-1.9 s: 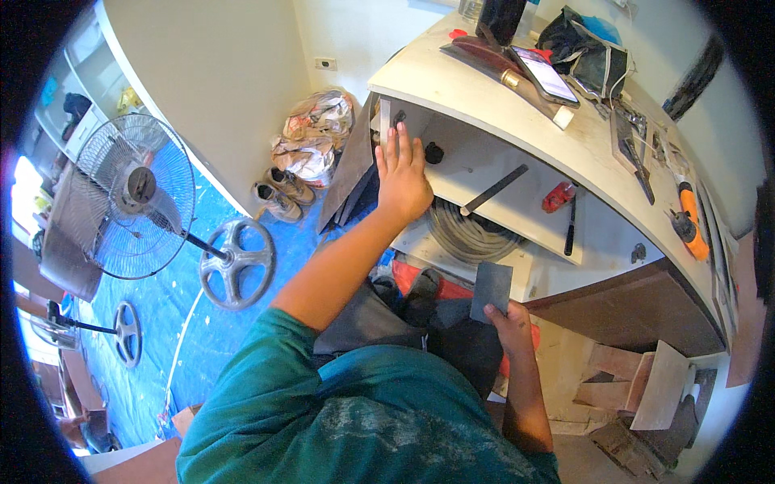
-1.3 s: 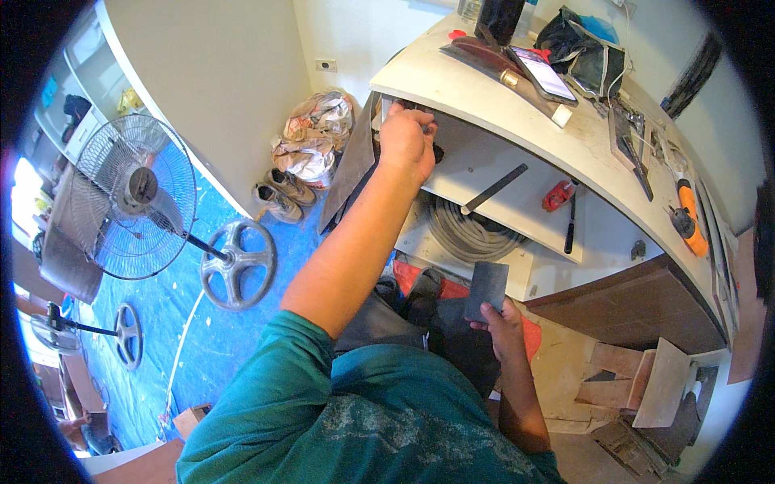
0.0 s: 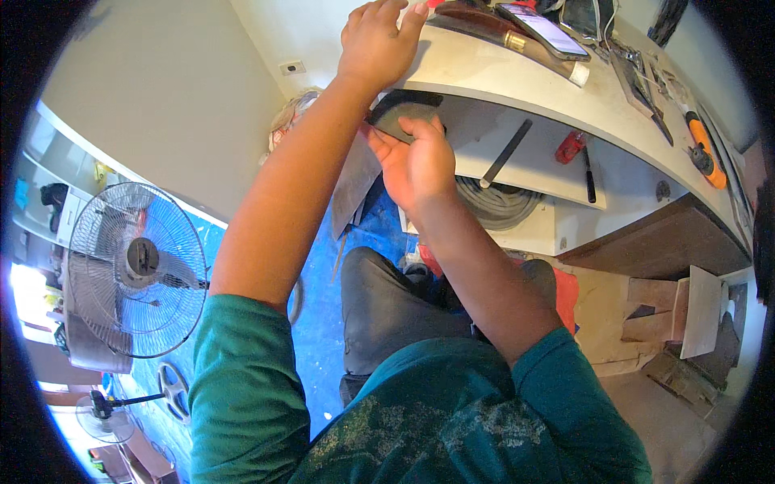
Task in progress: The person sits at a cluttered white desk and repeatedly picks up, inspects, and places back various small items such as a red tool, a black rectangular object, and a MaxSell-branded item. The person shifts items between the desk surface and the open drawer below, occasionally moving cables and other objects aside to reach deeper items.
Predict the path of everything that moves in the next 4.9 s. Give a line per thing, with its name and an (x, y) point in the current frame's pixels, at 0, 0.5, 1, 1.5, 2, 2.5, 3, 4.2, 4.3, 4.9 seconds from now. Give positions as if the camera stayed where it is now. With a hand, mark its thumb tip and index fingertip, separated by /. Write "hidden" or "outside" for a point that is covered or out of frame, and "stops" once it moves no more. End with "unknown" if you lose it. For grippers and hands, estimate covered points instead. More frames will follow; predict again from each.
dark gray folded sandpaper: (402, 117) (397, 106) (387, 108) (405, 112) (488, 201) (495, 218) (498, 225) (478, 191) (471, 191) (475, 228)
left hand: (417, 12)/(403, 5) (419, 9)/(405, 4) (414, 11)/(408, 6) (424, 12)/(413, 0) (348, 32)/(345, 22) (392, 90)/(381, 83) (406, 105)/(406, 91) (481, 222)/(475, 169) (481, 238)/(474, 178) (451, 221)/(472, 177)
right hand: (401, 121)/(413, 103) (401, 99)/(396, 90) (392, 94)/(386, 84) (412, 115)/(404, 99) (496, 220)/(495, 181) (503, 247)/(496, 205) (505, 243)/(496, 210) (498, 197)/(479, 189) (486, 197)/(472, 189) (494, 230)/(497, 221)

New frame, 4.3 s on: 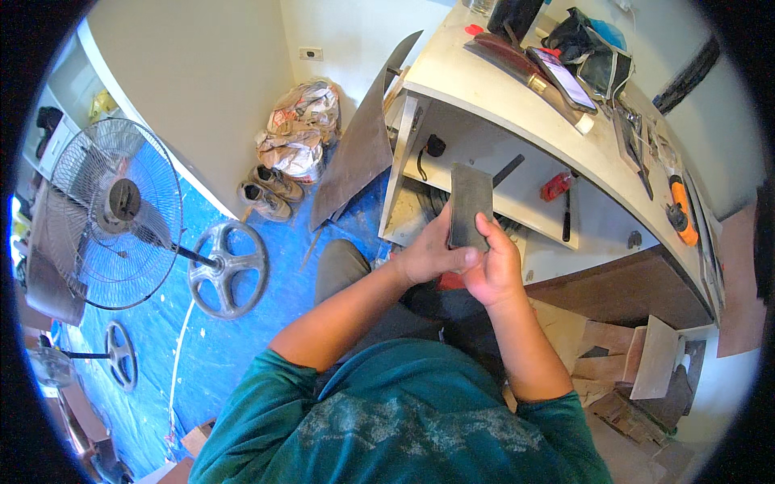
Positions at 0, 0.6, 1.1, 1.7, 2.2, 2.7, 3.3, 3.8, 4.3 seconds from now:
dark gray folded sandpaper: (471, 207) (470, 240) (435, 149) (434, 118) (436, 114) (433, 109) (465, 125) (453, 117) (495, 135)
left hand: (478, 248)/(474, 196) (456, 228)/(475, 195) (438, 150)/(446, 143) (446, 119)/(449, 112) (462, 122)/(462, 126) (458, 119)/(451, 119) (483, 141)/(473, 127) (469, 125)/(450, 100) (513, 144)/(495, 117)
right hand: (484, 215)/(470, 206) (487, 245)/(488, 238) (513, 86)/(518, 72) (506, 85)/(509, 73) (505, 84)/(509, 73) (503, 84)/(508, 74) (508, 85)/(511, 81) (506, 83)/(513, 86) (526, 82)/(526, 81)

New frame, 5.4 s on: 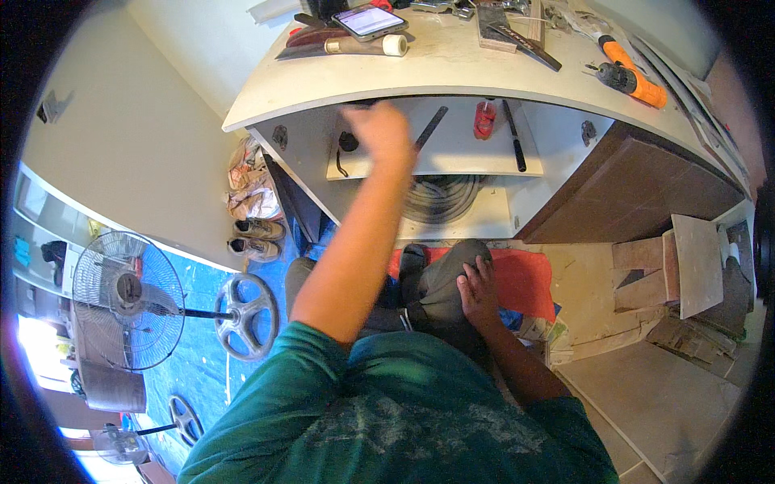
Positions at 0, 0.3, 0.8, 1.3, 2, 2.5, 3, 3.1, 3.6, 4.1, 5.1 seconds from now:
dark gray folded sandpaper: (361, 108) (540, 123) (465, 217) (569, 162) (603, 129) (545, 108) (498, 108) (494, 107) (487, 109) (518, 114) (444, 104)
left hand: (403, 124)/(396, 120) (534, 154)/(535, 152) (446, 215)/(455, 200) (302, 104)/(318, 94) (266, 55)/(264, 57) (272, 60)/(262, 59) (273, 58)/(267, 57) (271, 60)/(267, 60) (277, 65)/(272, 59) (274, 64)/(270, 59) (281, 61)/(276, 55)
right hand: (462, 281)/(468, 266) (466, 276)/(471, 264) (501, 214)/(466, 207) (589, 164)/(572, 151) (616, 120)/(610, 107) (535, 93)/(563, 87) (473, 108)/(486, 94) (473, 107)/(492, 96) (478, 110)/(475, 104) (504, 110)/(510, 107) (416, 109)/(425, 105)

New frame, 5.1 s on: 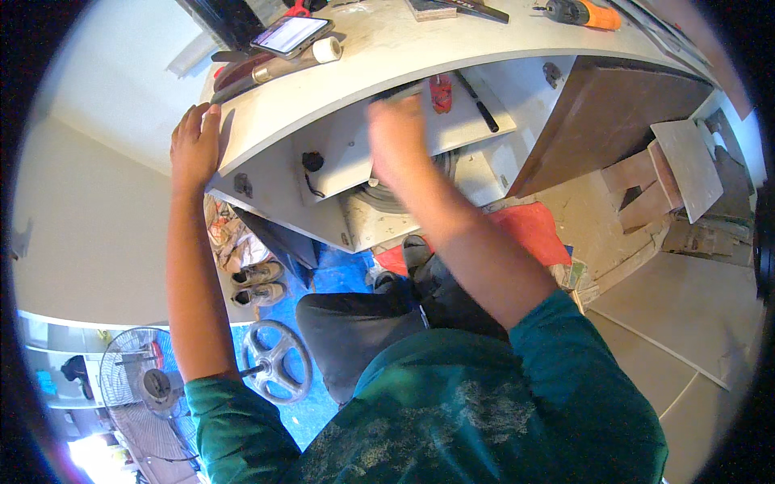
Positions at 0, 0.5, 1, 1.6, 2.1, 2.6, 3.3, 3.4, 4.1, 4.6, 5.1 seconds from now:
dark gray folded sandpaper: (400, 94) (399, 96) (427, 87) (506, 67) (495, 68) (490, 69) (473, 203) (470, 215) (470, 210) (479, 214) (477, 210)
left hand: (215, 109)/(208, 104) (211, 111)/(203, 103) (211, 113)/(203, 105) (211, 118)/(205, 111) (207, 120)/(201, 113) (204, 120)/(197, 112) (250, 192)/(257, 180) (240, 176)/(240, 160) (396, 101)/(395, 89) (500, 67)/(498, 55) (446, 87)/(454, 79)
right hand: (372, 109)/(380, 101) (367, 115)/(375, 113) (389, 107)/(395, 109) (472, 71)/(484, 57) (475, 63)/(479, 47) (462, 95)/(465, 92) (478, 212)/(483, 210) (473, 225)/(478, 216) (471, 220)/(478, 209) (475, 219)/(484, 206) (478, 218)/(483, 208)

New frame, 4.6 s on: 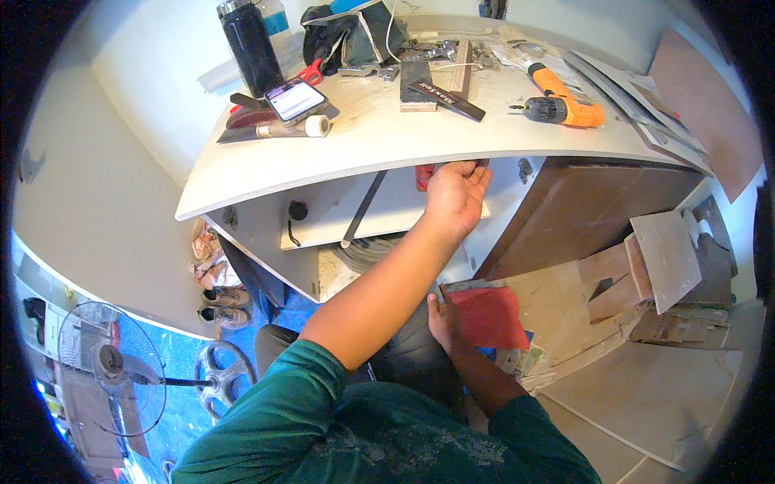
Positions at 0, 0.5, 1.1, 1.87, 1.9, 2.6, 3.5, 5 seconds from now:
dark gray folded sandpaper: (437, 292) (436, 288) (436, 288) (435, 292) (435, 292) (465, 258) (424, 177) (386, 178)
left hand: (469, 163)/(472, 150) (416, 176)/(425, 169) (419, 176)/(430, 168) (440, 163)/(430, 164) (441, 162)/(431, 163) (346, 241)/(334, 251) (200, 141)/(201, 121) (200, 141)/(204, 121)
right hand: (432, 295)/(444, 285) (434, 295)/(443, 287) (435, 297)/(444, 290) (433, 301)/(442, 297) (432, 301)/(442, 297) (457, 270)/(463, 264) (439, 165)/(440, 149) (393, 179)/(385, 163)

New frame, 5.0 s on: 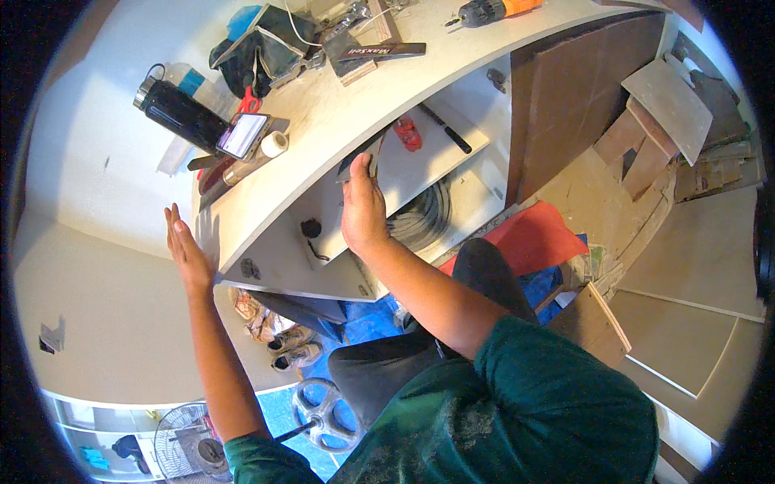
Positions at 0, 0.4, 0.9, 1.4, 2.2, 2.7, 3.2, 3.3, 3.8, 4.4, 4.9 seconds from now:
dark gray folded sandpaper: (362, 156) (359, 161) (411, 119) (434, 102) (383, 190) (397, 179) (388, 190) (388, 190) (388, 190) (388, 190) hidden
right hand: (369, 153)/(356, 143) (365, 141)/(361, 142) (422, 104)/(405, 90) (454, 85)/(429, 71) (374, 198)/(387, 180) (402, 165)/(405, 163) (498, 50)/(469, 40) (490, 45)/(463, 35) (428, 70)/(406, 52) (433, 89)/(430, 76) (388, 114)/(425, 83)

